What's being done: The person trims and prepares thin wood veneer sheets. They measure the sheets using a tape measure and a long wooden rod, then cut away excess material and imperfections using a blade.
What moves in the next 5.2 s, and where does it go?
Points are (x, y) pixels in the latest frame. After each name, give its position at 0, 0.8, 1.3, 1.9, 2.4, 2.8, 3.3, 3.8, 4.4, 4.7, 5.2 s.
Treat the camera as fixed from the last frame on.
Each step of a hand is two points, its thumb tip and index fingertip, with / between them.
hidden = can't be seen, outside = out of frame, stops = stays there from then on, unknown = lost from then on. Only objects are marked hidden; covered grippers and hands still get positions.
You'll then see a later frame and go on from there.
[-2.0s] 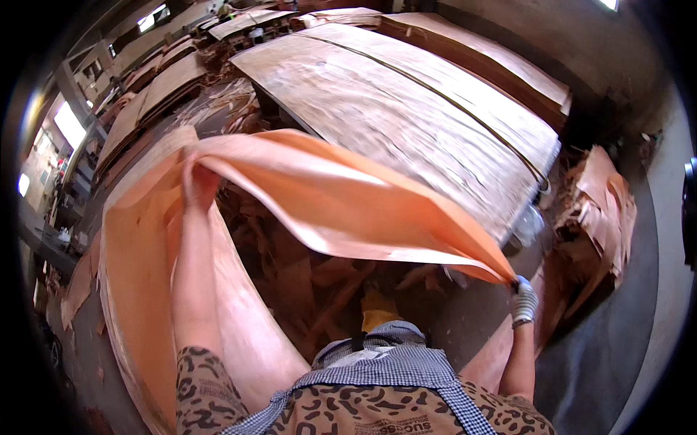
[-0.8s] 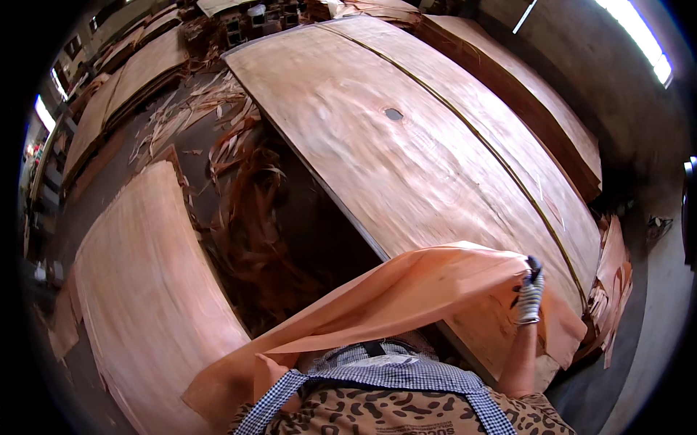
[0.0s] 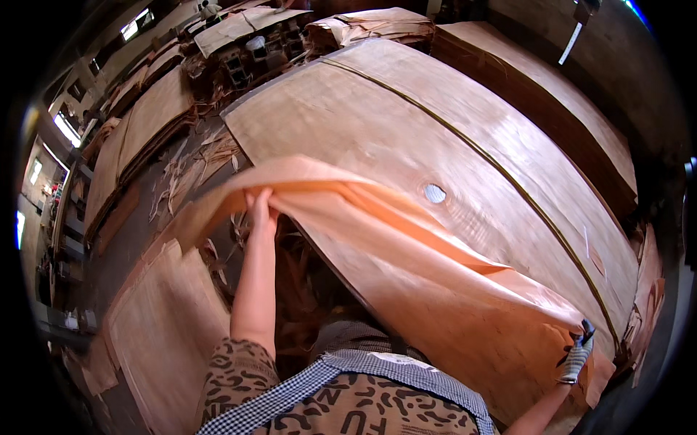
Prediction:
large reddish wood veneer sheet: (359, 212) (381, 127) (435, 231) (466, 253) (491, 270) (500, 274) (493, 278) (494, 278) (480, 279) (446, 241) (406, 216)
small black cutting blade: (574, 345) (548, 334) (444, 344) (504, 348) (525, 363) (528, 363) (502, 375) (503, 372) (492, 377) (510, 333) (494, 301)
left hand: (275, 189)/(258, 178) (324, 100)/(316, 89) (319, 178)/(325, 183) (332, 195)/(333, 199) (358, 203)/(359, 211) (359, 189)/(359, 196) (340, 207)/(341, 211) (345, 211)/(344, 217) (346, 215)/(345, 223) (335, 207)/(337, 215) (298, 161)/(294, 162)
right hand: (582, 332)/(588, 324) (559, 318)/(570, 311) (450, 332)/(458, 325) (504, 340)/(501, 344) (527, 359)/(523, 361) (528, 359)/(522, 360) (506, 366)/(501, 366) (506, 372)/(500, 371) (510, 372)/(506, 372) (510, 333)/(515, 329) (489, 304)/(500, 293)

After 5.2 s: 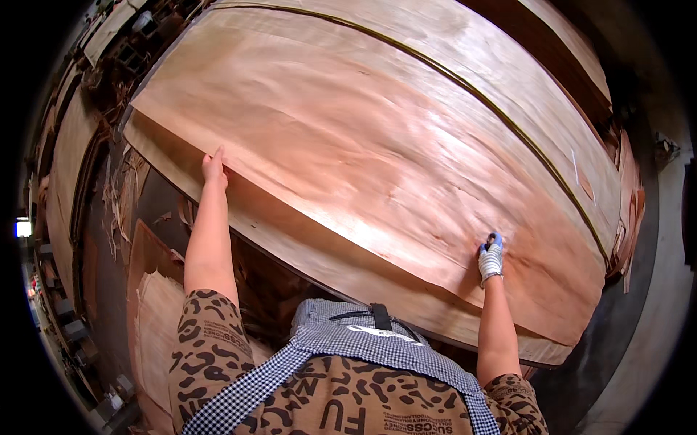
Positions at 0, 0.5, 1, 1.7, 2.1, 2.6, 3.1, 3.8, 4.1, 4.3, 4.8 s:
large reddish wood veneer sheet: (370, 169) (372, 134) (410, 128) (383, 152) (396, 165) (398, 209) stops
small black cutting blade: (489, 244) (496, 243) (497, 236) (488, 235) (486, 237) (450, 190) (409, 220) (522, 319) (518, 317) (520, 321) (561, 360)
left hand: (220, 146)/(215, 147) (234, 54)/(223, 46) outside (193, 65)/(179, 62) (425, 158)/(433, 136) (347, 119)/(345, 99) (339, 118)/(342, 102) (480, 264)/(484, 250) (515, 284)/(521, 272) (524, 306)/(531, 294) (516, 309)/(524, 298)
right hand: (483, 247)/(493, 234) (488, 248)/(495, 234) (492, 245)/(499, 230) (482, 240)/(491, 229) (479, 243)/(491, 231) (444, 194)/(448, 189) (422, 228)/(424, 228) (525, 322)/(526, 322) (523, 323)/(523, 321) (524, 324)/(523, 323) (564, 362)/(561, 366)

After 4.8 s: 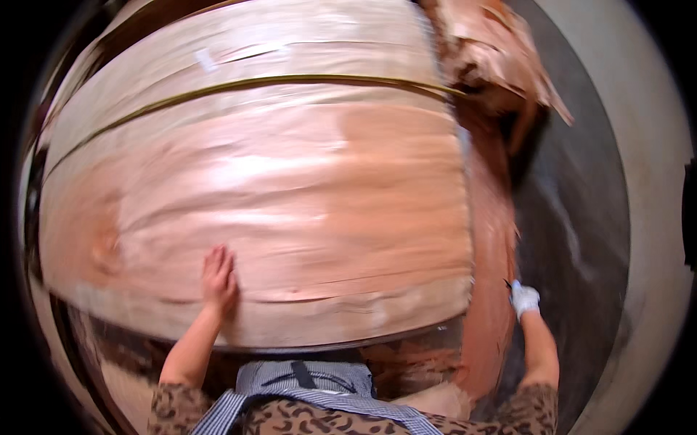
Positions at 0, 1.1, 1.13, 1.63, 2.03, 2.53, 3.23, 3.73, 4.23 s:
small black cutting blade: (510, 286) (103, 183) (98, 187) (184, 136) (186, 137) (325, 120) (457, 126) (486, 25) (398, 217)
long narrow veneer strip: hidden hidden hidden (200, 139) (200, 139) (200, 139) (200, 139) (302, 85) (152, 176)
left hand: (228, 274)/(230, 254) (91, 200)/(80, 191) (91, 201)/(80, 191) (90, 204)/(84, 190) (167, 151)/(170, 141) (298, 141)/(301, 125) (296, 140)/(301, 126) (294, 137)/(289, 122) (47, 220)/(46, 207)
right hand: (513, 287)/(516, 294) (105, 184)/(108, 181) (100, 188)/(104, 184) (179, 140)/(189, 134) (196, 135)/(203, 134) (340, 117)/(349, 122) (461, 137)/(464, 127) (472, 39)/(472, 42) (386, 225)/(390, 228)

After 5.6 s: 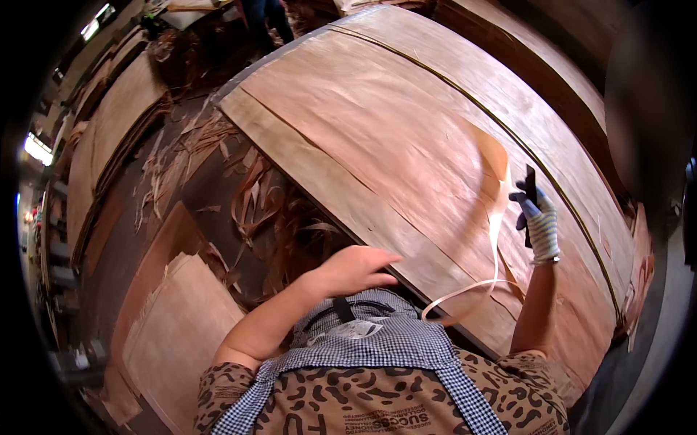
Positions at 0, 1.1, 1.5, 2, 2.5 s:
large reddish wood veneer sheet: (419, 185) (381, 115) (354, 70) (376, 62) (384, 66)
small black cutting blade: (530, 201) (395, 192) (457, 185) (476, 202) (471, 197)
long narrow veneer strip: (495, 223) (481, 136) stops
left hand: (392, 281)/(398, 258) (307, 108)/(304, 114) (368, 52)/(365, 60) (401, 24)/(399, 35) (394, 5)/(393, 17)
right hand: (521, 196)/(517, 187) (393, 191)/(397, 191) (453, 187)/(454, 180) (468, 197)/(478, 191) (460, 197)/(463, 199)

